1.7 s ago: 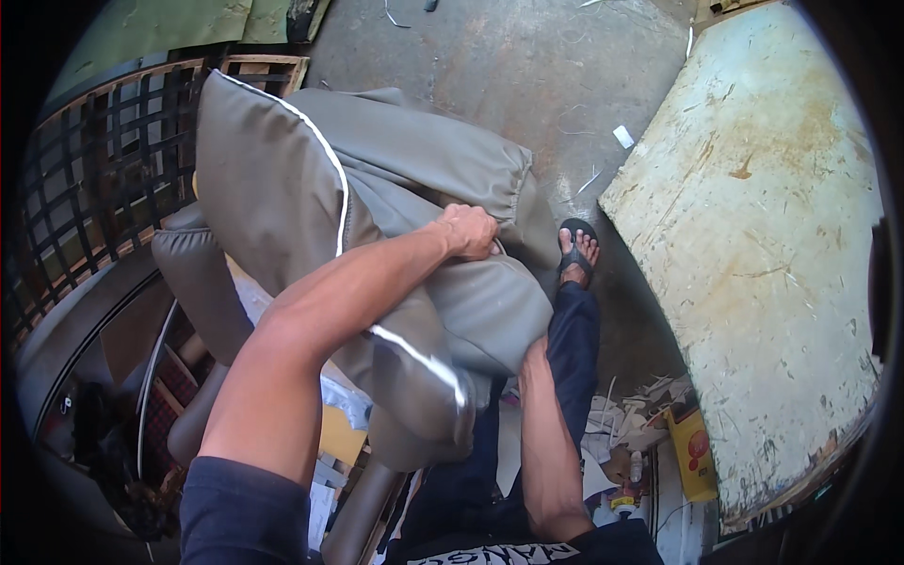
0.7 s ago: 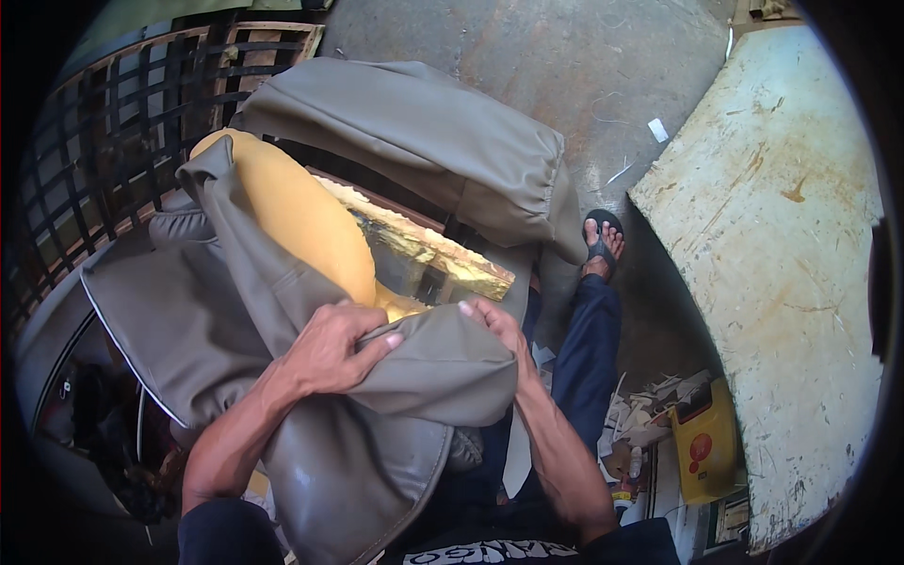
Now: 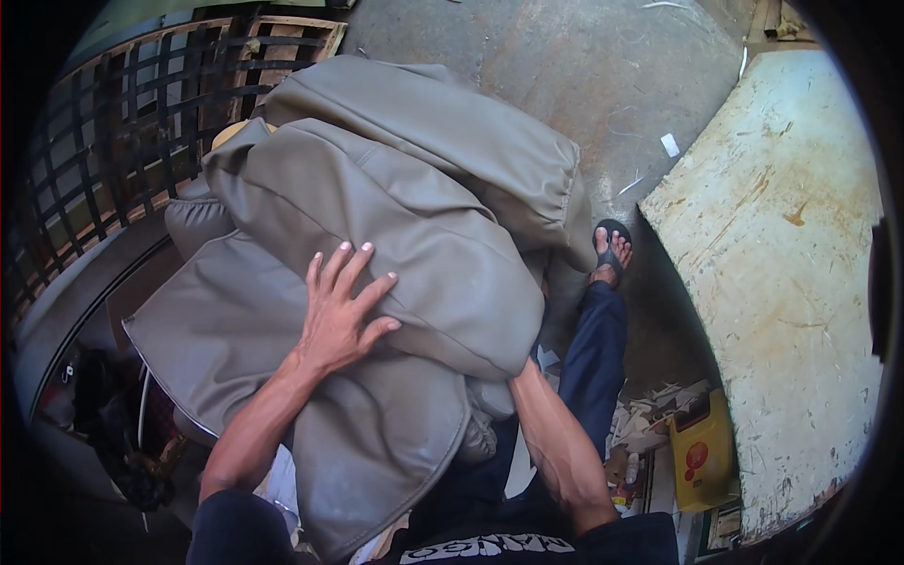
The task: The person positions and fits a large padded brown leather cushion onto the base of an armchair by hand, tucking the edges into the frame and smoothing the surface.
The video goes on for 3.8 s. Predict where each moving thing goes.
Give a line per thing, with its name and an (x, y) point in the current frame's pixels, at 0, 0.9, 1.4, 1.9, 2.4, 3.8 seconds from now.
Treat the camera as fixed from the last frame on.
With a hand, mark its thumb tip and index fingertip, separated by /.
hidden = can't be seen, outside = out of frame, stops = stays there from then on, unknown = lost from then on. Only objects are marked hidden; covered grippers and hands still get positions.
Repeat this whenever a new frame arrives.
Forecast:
brown leather cushion cover: (346, 282) (349, 265) (348, 256) (331, 277) (327, 267) (354, 257)
left hand: (385, 316)/(386, 278) (414, 278)/(407, 270) (443, 313)/(437, 287) (448, 351)/(445, 303) (400, 409)/(380, 352) (418, 334)/(428, 328)
right hand: (514, 290)/(491, 287) (531, 274)/(521, 266) (525, 283)/(493, 272) (460, 340)/(451, 313) (443, 300)/(427, 292) (517, 274)/(510, 269)

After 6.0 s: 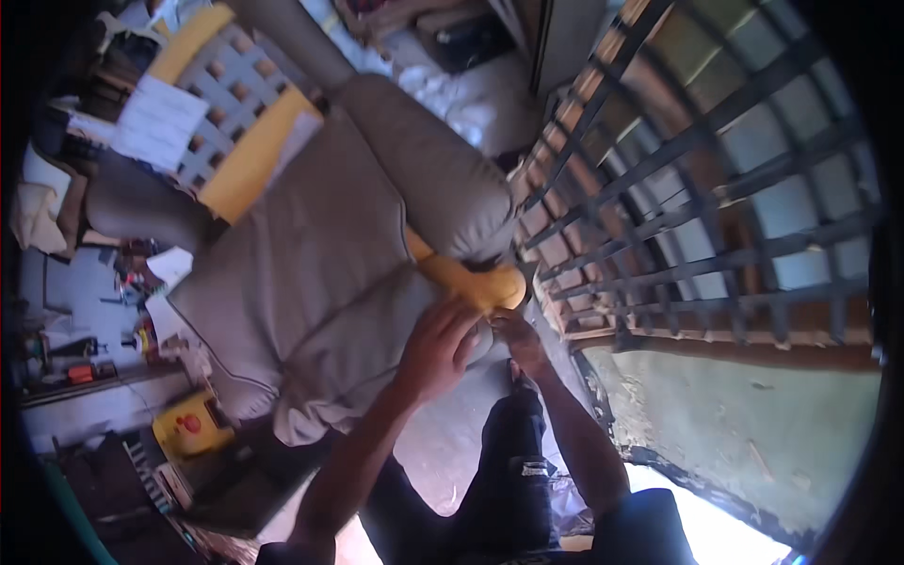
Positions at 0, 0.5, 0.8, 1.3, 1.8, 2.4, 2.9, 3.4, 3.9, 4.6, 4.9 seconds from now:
brown leather cushion cover: (332, 290) (362, 307) (401, 342) (414, 358) (422, 344) (423, 347) (411, 330) (418, 337) (417, 332) (414, 319) (407, 316)
left hand: (479, 332)/(479, 321) (420, 342)/(402, 324) (411, 333)/(409, 323) (442, 354)/(434, 347) (494, 338)/(495, 319) (490, 349)/(482, 344) (498, 310)/(490, 303) (494, 313)/(484, 306) (490, 315)/(478, 308) (476, 282)/(449, 279) (465, 263)/(442, 258)
right hand: (515, 334)/(515, 316) (452, 363)/(459, 336) (440, 360)/(413, 347) (414, 376)/(388, 390) (488, 345)/(474, 329) (489, 307)/(490, 275) (449, 320)/(440, 291) (502, 336)/(461, 295) (474, 328)/(450, 305) (463, 277)/(450, 280) (468, 283)/(457, 282)

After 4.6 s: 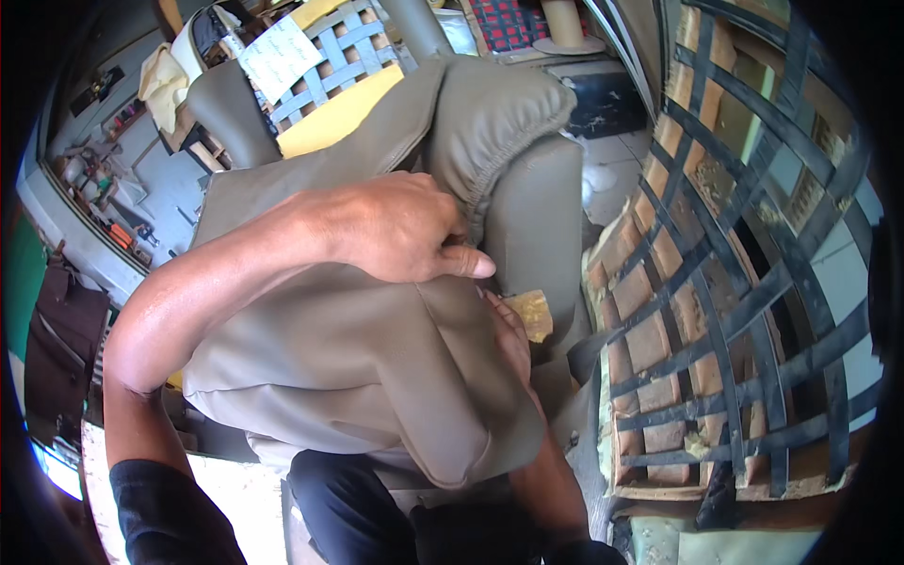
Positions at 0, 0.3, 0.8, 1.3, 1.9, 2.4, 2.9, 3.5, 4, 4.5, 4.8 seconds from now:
brown leather cushion cover: (353, 297) (351, 292) (360, 282) (364, 270) (341, 270) (332, 278) (327, 273) (302, 275) (335, 268) (341, 265) (345, 262)
left hand: (478, 268)/(437, 252) (476, 237)/(445, 222) (474, 249)/(446, 246) (445, 215)/(435, 208) (304, 260)/(296, 264) (392, 313)/(382, 275) (366, 320)/(359, 296) (334, 307)/(321, 304) (340, 269)/(331, 266) (474, 246)/(455, 250) (428, 198)/(419, 222)
right hand: (477, 290)/(457, 289) (480, 299)/(463, 291) (475, 291)/(467, 281) (478, 281)/(472, 272) (466, 280)/(464, 274) (472, 288)/(471, 283) (514, 273)/(507, 258) (490, 229)/(513, 269) (541, 264)/(544, 272) (539, 346)/(549, 319) (560, 346)/(530, 301)

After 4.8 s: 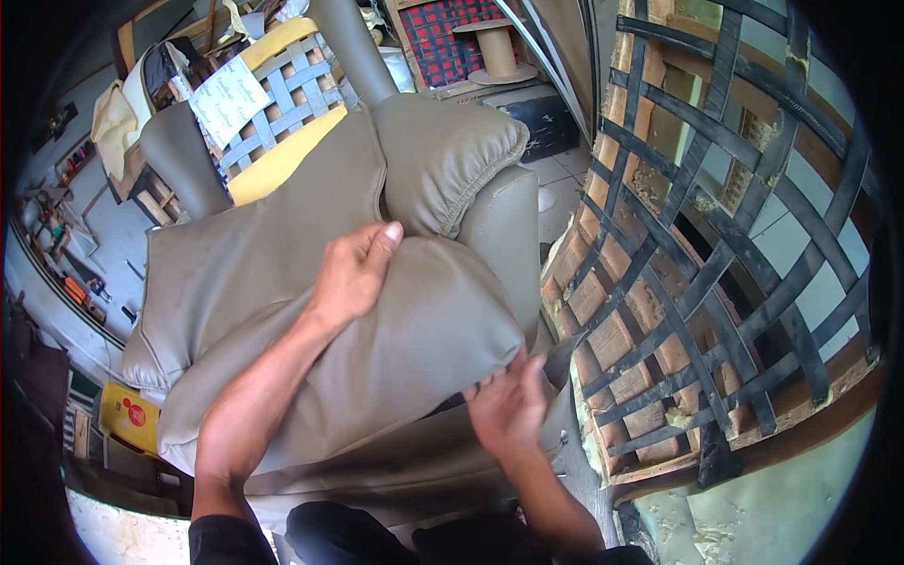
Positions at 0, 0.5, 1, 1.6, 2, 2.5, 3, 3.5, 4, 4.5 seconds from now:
brown leather cushion cover: (325, 304) (316, 300) (312, 311) (301, 301) (312, 300) (324, 313) (328, 303) (327, 308) (317, 307) (307, 311)
left hand: (400, 235)/(391, 259) (476, 330)/(468, 250) (421, 332)/(388, 233) (372, 270)/(348, 192) (373, 289)/(359, 206) (456, 223)/(425, 195) (429, 199)/(424, 217) (397, 232)/(407, 244) (383, 221)/(388, 219) (473, 359)/(502, 295)
right hand: (537, 354)/(500, 320) (467, 342)/(458, 324) (463, 312)/(444, 296) (414, 308)/(381, 308) (428, 285)/(421, 273) (407, 289)/(426, 266) (418, 295)/(428, 276) (418, 302)/(423, 283) (418, 309)/(422, 288) (451, 331)/(453, 304)

